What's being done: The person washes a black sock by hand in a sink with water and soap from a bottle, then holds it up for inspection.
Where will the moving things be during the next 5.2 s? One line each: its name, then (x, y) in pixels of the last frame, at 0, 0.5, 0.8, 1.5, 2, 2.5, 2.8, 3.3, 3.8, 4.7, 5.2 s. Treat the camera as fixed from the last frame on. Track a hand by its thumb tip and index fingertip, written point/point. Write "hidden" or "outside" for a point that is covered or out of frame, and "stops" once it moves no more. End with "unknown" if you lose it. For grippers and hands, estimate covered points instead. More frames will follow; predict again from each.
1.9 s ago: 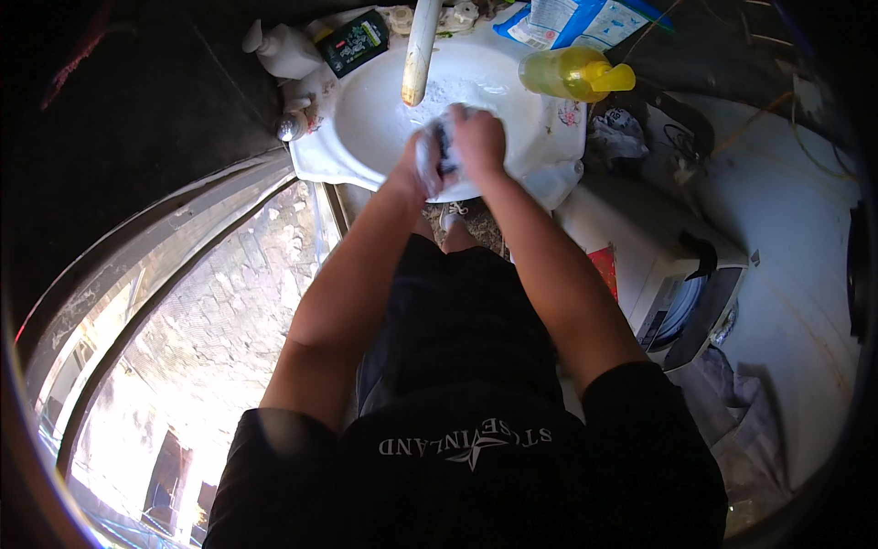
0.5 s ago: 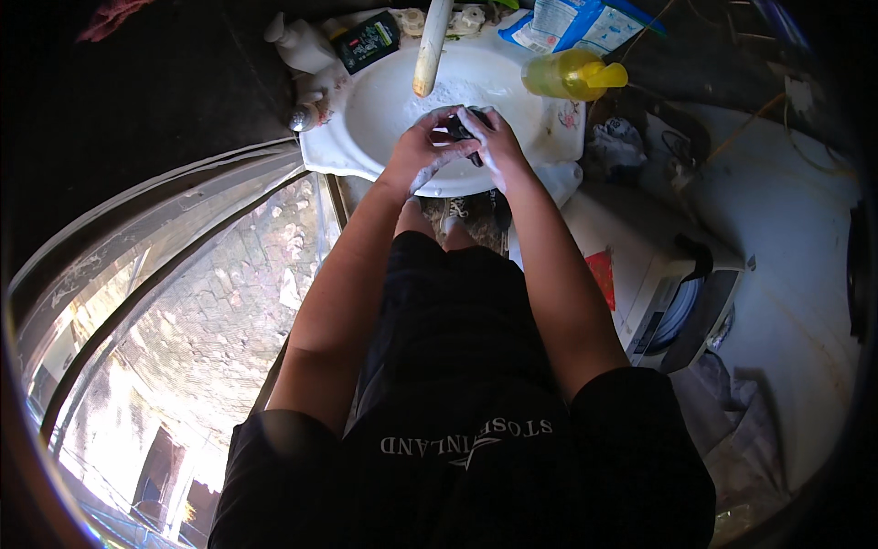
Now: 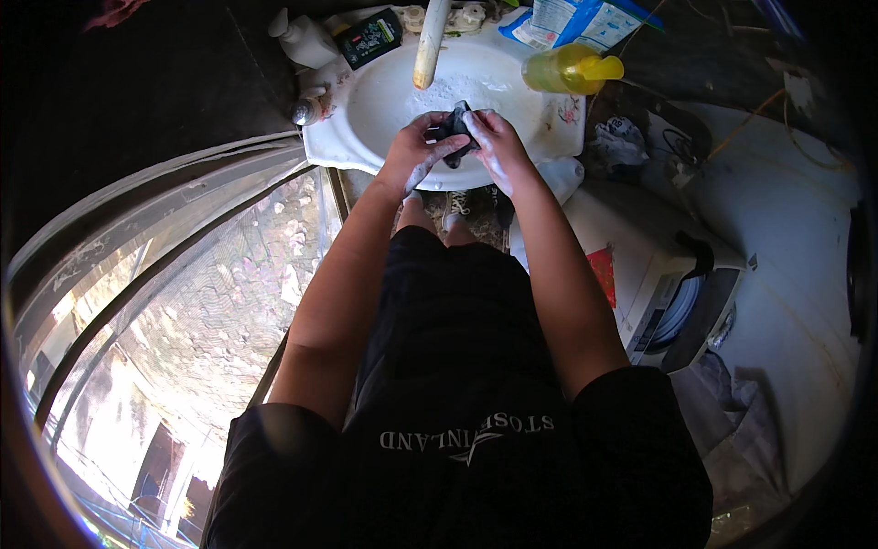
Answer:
black sock: (457, 132) (480, 127) (463, 138) (455, 128) (416, 129) (427, 122) (453, 123) (438, 133) (457, 134) (458, 138) (435, 131)
left hand: (451, 132)/(452, 123) (432, 141)/(440, 137) (411, 120)/(422, 118) (404, 146)/(397, 114) (402, 112)/(417, 117) (385, 122)/(392, 129) (438, 101)/(459, 109) (435, 107)/(453, 113) (415, 109)/(434, 108) (450, 110)/(464, 116) (437, 103)/(453, 114)
right hand: (469, 116)/(464, 120) (518, 110)/(489, 104) (509, 116)/(505, 121) (513, 96)/(511, 117) (402, 116)/(416, 134) (461, 116)/(471, 109) (449, 165)/(458, 153) (436, 94)/(447, 106) (496, 83)/(475, 99) (466, 103)/(469, 120) (441, 95)/(448, 119)

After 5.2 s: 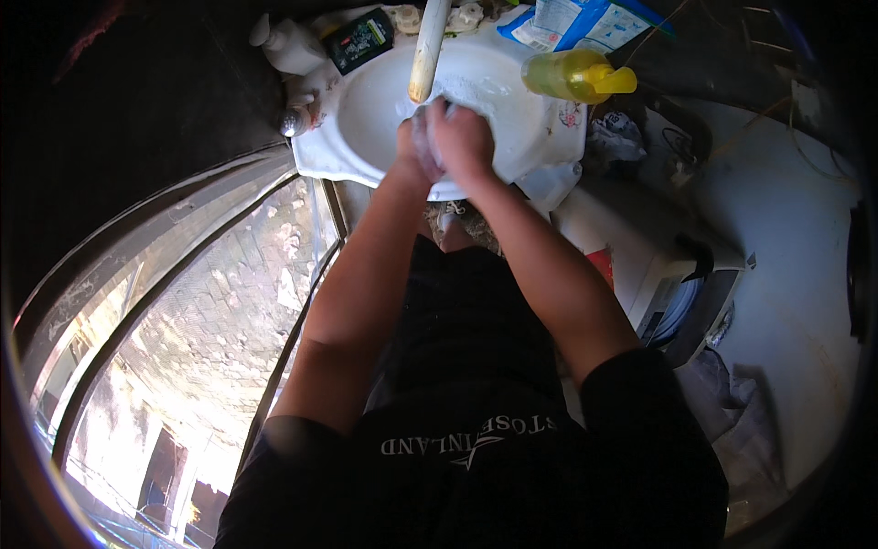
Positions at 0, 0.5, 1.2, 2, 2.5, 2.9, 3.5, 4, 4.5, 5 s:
black sock: (434, 137) (455, 143) (432, 137) (433, 132) (449, 122) (426, 154) (415, 159) (432, 125) (401, 152) (446, 124)
cream faucet knob: (465, 16) (465, 16) (465, 16) (481, 7) (484, 8) (470, 12) stops
left hand: (435, 108)/(452, 119) (440, 103)/(454, 123) (438, 94)/(453, 97) (418, 97)/(442, 110) (427, 82)/(451, 94) (408, 111)/(423, 110) (403, 134)/(412, 132) (409, 95)/(410, 100) (382, 130)/(385, 133) (429, 82)/(442, 88)
right hand: (440, 100)/(447, 125) (464, 106)/(461, 118) (435, 108)/(443, 109) (480, 18)/(482, 13) (478, 19)/(481, 13) (403, 111)/(412, 110) (395, 105)/(396, 109) (430, 90)/(418, 97) (407, 86)/(409, 88) (443, 86)/(426, 89)

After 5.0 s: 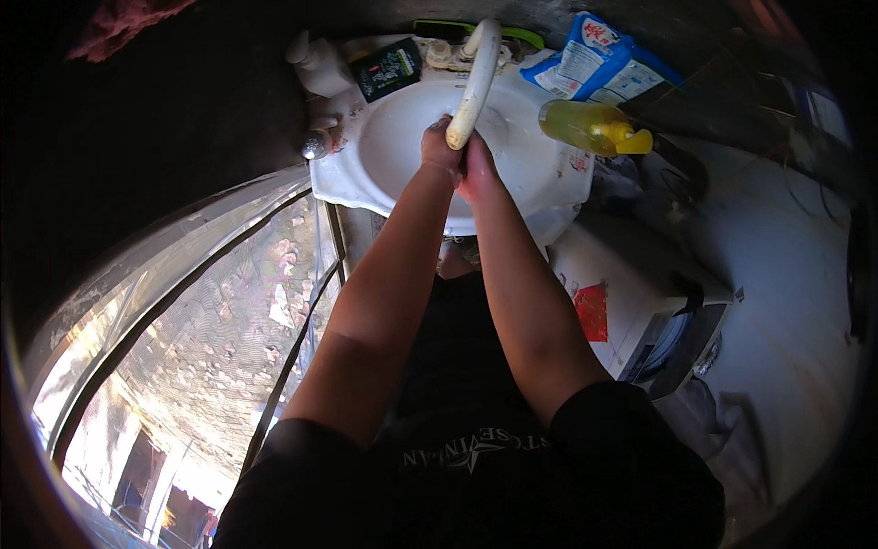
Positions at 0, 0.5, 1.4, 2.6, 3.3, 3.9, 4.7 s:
black sock: (461, 159) (425, 143) (404, 172) (424, 137) (441, 161) stops
left hand: (447, 116)/(459, 123) (420, 142)/(430, 141) (407, 160)/(405, 163) (417, 124)/(406, 128) (429, 158)/(421, 152) (401, 170)/(406, 152) (412, 177)/(412, 162)
right hand: (461, 122)/(444, 124) (427, 128)/(428, 139) (451, 122)/(440, 120) (429, 122)/(418, 124) (459, 148)/(458, 151) (474, 139)/(474, 141) (473, 151)/(486, 147)

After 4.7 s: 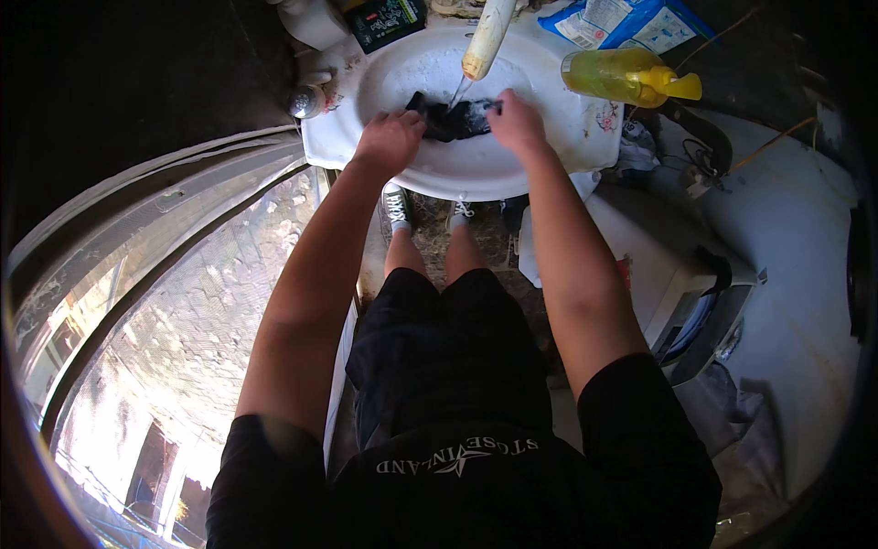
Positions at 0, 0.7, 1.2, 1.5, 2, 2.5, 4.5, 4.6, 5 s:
black sock: (451, 119) (438, 116) (444, 122) (437, 117) (425, 114) (440, 121) (437, 125) (435, 125) (456, 138)
left hand: (419, 138)/(418, 123) (418, 151)/(420, 132) (417, 153)/(421, 130) (417, 152)/(424, 127) (419, 157)/(425, 135) (417, 156)/(423, 135) (384, 180)/(423, 166) (388, 178)/(427, 163) (451, 122)/(464, 120)
right hand: (486, 110)/(501, 107) (469, 106)/(475, 105) (471, 100)/(485, 96) (453, 107)/(460, 110) (437, 109)/(448, 114) (460, 98)/(468, 95) (446, 133)/(460, 117) (445, 131)/(460, 117) (456, 124)/(460, 114)

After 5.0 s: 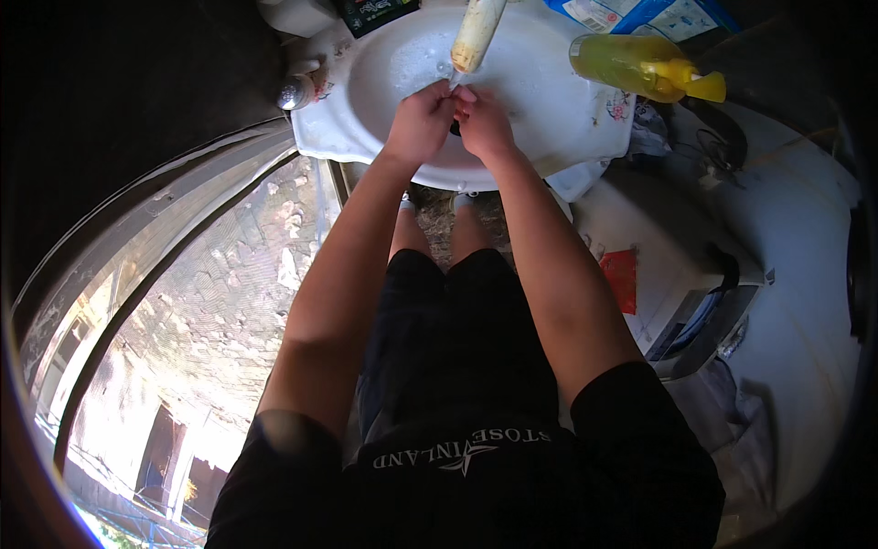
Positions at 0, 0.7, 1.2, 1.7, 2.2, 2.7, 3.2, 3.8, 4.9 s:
black sock: (456, 124) (449, 110) (456, 113) (453, 105) (438, 101) (442, 91) (507, 101) (469, 104) (457, 108)
left hand: (448, 108)/(463, 105) (439, 137)/(440, 113) (437, 139)/(435, 119) (441, 141)/(442, 122) (441, 146)/(440, 130) (443, 147)/(446, 124) (462, 133)/(478, 117) (464, 87)/(478, 97) (427, 99)/(411, 88)
right hand: (456, 108)/(460, 97) (457, 88)/(470, 90) (464, 68)/(470, 65) (467, 80)/(482, 75) (433, 98)/(447, 98) (435, 97)/(455, 83) (509, 68)/(505, 80) (478, 70)/(460, 85) (497, 94)/(502, 102)

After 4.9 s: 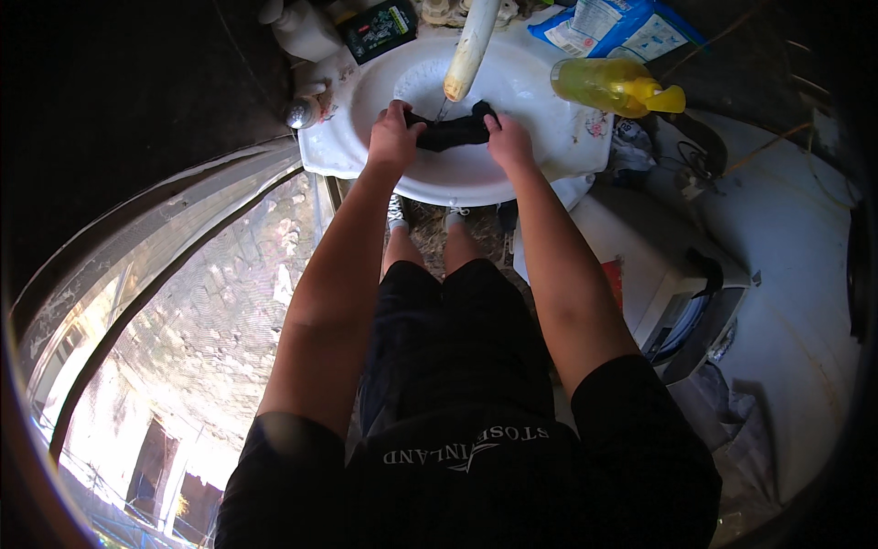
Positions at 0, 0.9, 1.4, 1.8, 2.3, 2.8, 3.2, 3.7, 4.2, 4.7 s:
black sock: (450, 130) (441, 134) (443, 132) (438, 128) (435, 127) (427, 133) (443, 128) (436, 131) (443, 133) (428, 131)
left hand: (423, 122)/(408, 111) (424, 160)/(424, 139) (426, 161)/(427, 128) (425, 162)/(428, 127) (426, 163)/(428, 139) (423, 164)/(425, 143) (427, 161)/(430, 139) (428, 163)/(427, 140) (427, 169)/(429, 147) (423, 169)/(427, 151)
right hand: (487, 117)/(491, 124) (456, 117)/(464, 118) (465, 112)/(467, 110) (455, 119)/(472, 115) (445, 111)/(454, 111) (446, 117)/(451, 120) (455, 119)/(462, 121) (455, 119)/(462, 123) (457, 112)/(470, 116) (436, 115)/(442, 116)

